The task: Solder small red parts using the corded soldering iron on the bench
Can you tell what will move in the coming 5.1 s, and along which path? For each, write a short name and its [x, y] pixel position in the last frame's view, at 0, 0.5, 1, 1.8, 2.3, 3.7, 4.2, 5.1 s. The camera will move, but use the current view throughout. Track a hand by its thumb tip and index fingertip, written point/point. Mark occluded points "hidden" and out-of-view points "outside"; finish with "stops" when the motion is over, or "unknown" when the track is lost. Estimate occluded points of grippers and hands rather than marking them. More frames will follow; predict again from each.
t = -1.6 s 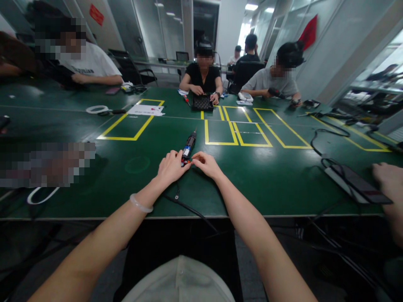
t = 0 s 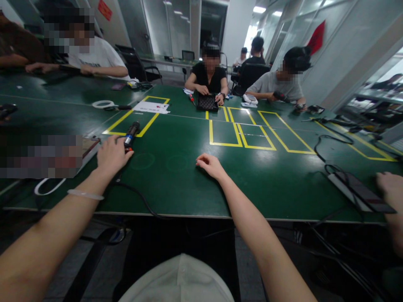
left hand: [132, 151]/[124, 139] [125, 147]/[119, 142] [166, 148]/[165, 149] [198, 157]/[197, 155] [198, 159]/[195, 160] [197, 158]/[196, 161] [198, 162]/[196, 160] [197, 163]/[195, 159]

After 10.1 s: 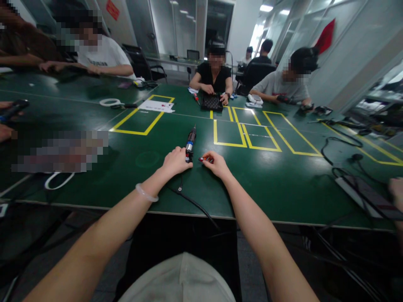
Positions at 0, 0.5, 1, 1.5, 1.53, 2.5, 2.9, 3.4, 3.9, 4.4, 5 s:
black corded soldering tool with blue label: [190, 145] [197, 147] [197, 147] [198, 147] [198, 147] [200, 147] [200, 147] [199, 146] [183, 144] [150, 138] [143, 134]
left hand: [192, 164]/[186, 154] [197, 165]/[192, 155] [197, 165]/[192, 154] [197, 165]/[192, 153] [197, 165]/[192, 153] [198, 165]/[195, 151] [201, 161]/[194, 151] [199, 160]/[193, 151] [183, 157]/[176, 147] [154, 150]/[144, 142] [146, 148]/[143, 138]

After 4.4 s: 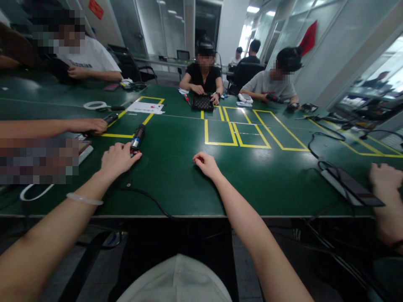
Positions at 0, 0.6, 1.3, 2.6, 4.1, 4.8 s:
black corded soldering tool with blue label: [137, 141] [128, 137] [128, 136] [124, 140] stops
left hand: [142, 153]/[131, 146] [133, 151]/[129, 141] [132, 150]/[129, 147] [192, 161]/[189, 157] stops

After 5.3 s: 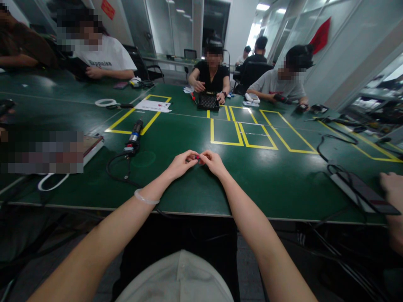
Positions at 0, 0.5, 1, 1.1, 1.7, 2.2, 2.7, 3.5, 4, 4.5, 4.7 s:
black corded soldering tool with blue label: [134, 137] [134, 137] [134, 137] [134, 137] [143, 139] [149, 140] [188, 148] [192, 149] stops
right hand: [199, 156]/[200, 159] [196, 163]/[198, 154] [198, 160]/[199, 158] [198, 160]/[199, 158] [197, 160]/[198, 159] stops

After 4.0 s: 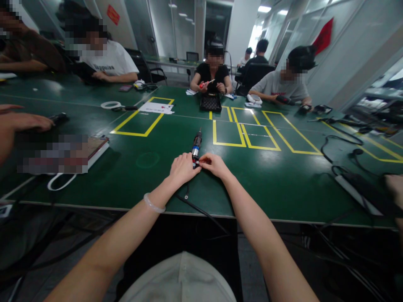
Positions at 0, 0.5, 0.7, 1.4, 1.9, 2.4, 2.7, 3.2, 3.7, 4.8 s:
black corded soldering tool with blue label: [196, 149] [196, 150] [197, 149] [184, 142] [146, 136] [140, 132] [139, 131] [134, 135] stops
small red part: [198, 163] [198, 163] hidden hidden hidden hidden hidden hidden hidden [192, 156]
left hand: [199, 166]/[192, 159] [200, 167]/[193, 159] [199, 164]/[191, 157] [183, 157]/[178, 149] [149, 148]/[140, 144] [142, 147]/[137, 140] [140, 145]/[137, 142] [176, 142]/[180, 146] [193, 153]/[193, 152] [190, 157]/[190, 152]
right hand: [199, 165]/[200, 163] [200, 165]/[200, 163] [200, 164]/[199, 162] [199, 163]/[198, 162] [199, 162]/[198, 162] [198, 161]/[197, 162] [196, 161]/[195, 162] [193, 153]/[194, 156] [190, 155]/[193, 156] [193, 160]/[195, 157]

